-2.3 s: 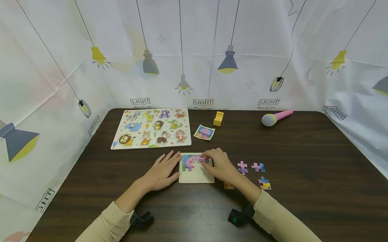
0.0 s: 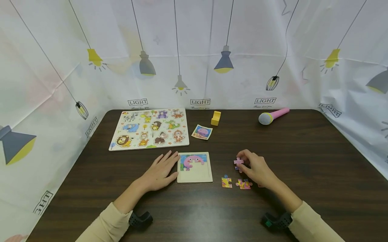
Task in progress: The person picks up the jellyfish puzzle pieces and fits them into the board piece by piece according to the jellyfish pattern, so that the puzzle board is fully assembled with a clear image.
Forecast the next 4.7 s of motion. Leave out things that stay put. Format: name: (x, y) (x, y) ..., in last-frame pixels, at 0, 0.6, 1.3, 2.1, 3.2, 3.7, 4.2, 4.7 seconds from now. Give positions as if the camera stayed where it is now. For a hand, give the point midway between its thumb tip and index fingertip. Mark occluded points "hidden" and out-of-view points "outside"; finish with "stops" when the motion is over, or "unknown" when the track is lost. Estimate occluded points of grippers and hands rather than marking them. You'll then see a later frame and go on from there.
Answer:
pink jellyfish tentacle puzzle piece: (239, 165) (228, 162) (211, 161) (195, 166) stops
right hand: (243, 160) (233, 155) (217, 155) (202, 158) (200, 160) (200, 160) (200, 161) (209, 160)

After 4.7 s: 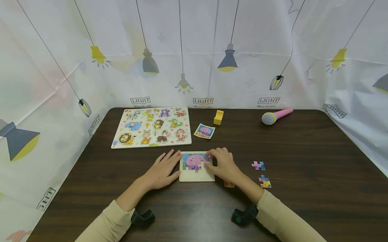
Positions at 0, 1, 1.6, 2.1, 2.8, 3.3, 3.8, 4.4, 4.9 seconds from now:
pink and blue edge puzzle piece: (259, 165) (259, 165) (259, 165) (258, 166) (257, 164) (247, 162) (232, 161) (214, 161) (206, 163)
right hand: (211, 160) (244, 157) (258, 164) (261, 165) (258, 162) (249, 159) (235, 158) (218, 158) (211, 160)

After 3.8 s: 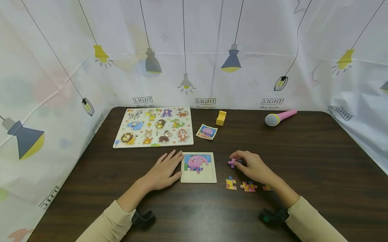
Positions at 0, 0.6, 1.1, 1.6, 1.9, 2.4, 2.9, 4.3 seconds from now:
pink and blue edge puzzle piece: (235, 163) (216, 162) (208, 164) stops
right hand: (237, 160) (220, 160) (213, 161) (210, 161) (209, 162) (208, 163) (209, 162) (231, 169)

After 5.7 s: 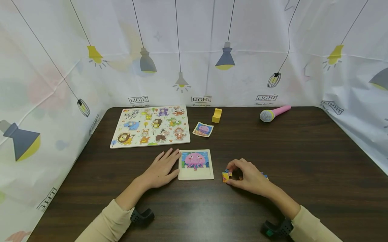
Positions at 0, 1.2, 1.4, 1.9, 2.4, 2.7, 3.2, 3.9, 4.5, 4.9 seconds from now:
yellow and orange corner puzzle piece: (227, 176) (212, 169) (208, 169) (196, 172) (187, 172) stops
right hand: (233, 175) (217, 164) (213, 163) (202, 166) (193, 166) (192, 165) (192, 167) (192, 166) stops

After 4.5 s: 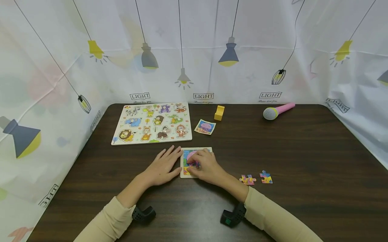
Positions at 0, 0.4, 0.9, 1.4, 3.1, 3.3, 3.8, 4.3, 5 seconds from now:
pink and yellow edge puzzle piece: (247, 179) (247, 179) hidden hidden (248, 180) (248, 179) (244, 172) (231, 169) (211, 167)
right hand: (195, 166) (196, 167) (209, 164) (226, 163) (248, 178) (249, 180) (245, 171) (234, 165) (214, 162)

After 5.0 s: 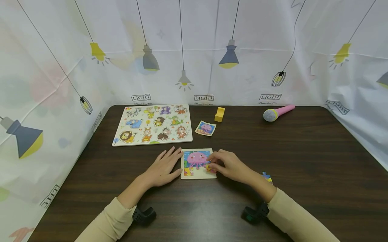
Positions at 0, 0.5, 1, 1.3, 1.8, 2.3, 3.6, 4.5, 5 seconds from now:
pink and yellow edge puzzle piece: (212, 168) (199, 171) stops
right hand: (214, 163) (203, 166) (200, 167) (200, 167) (201, 168) (201, 168) (240, 167) (266, 177) (269, 177)

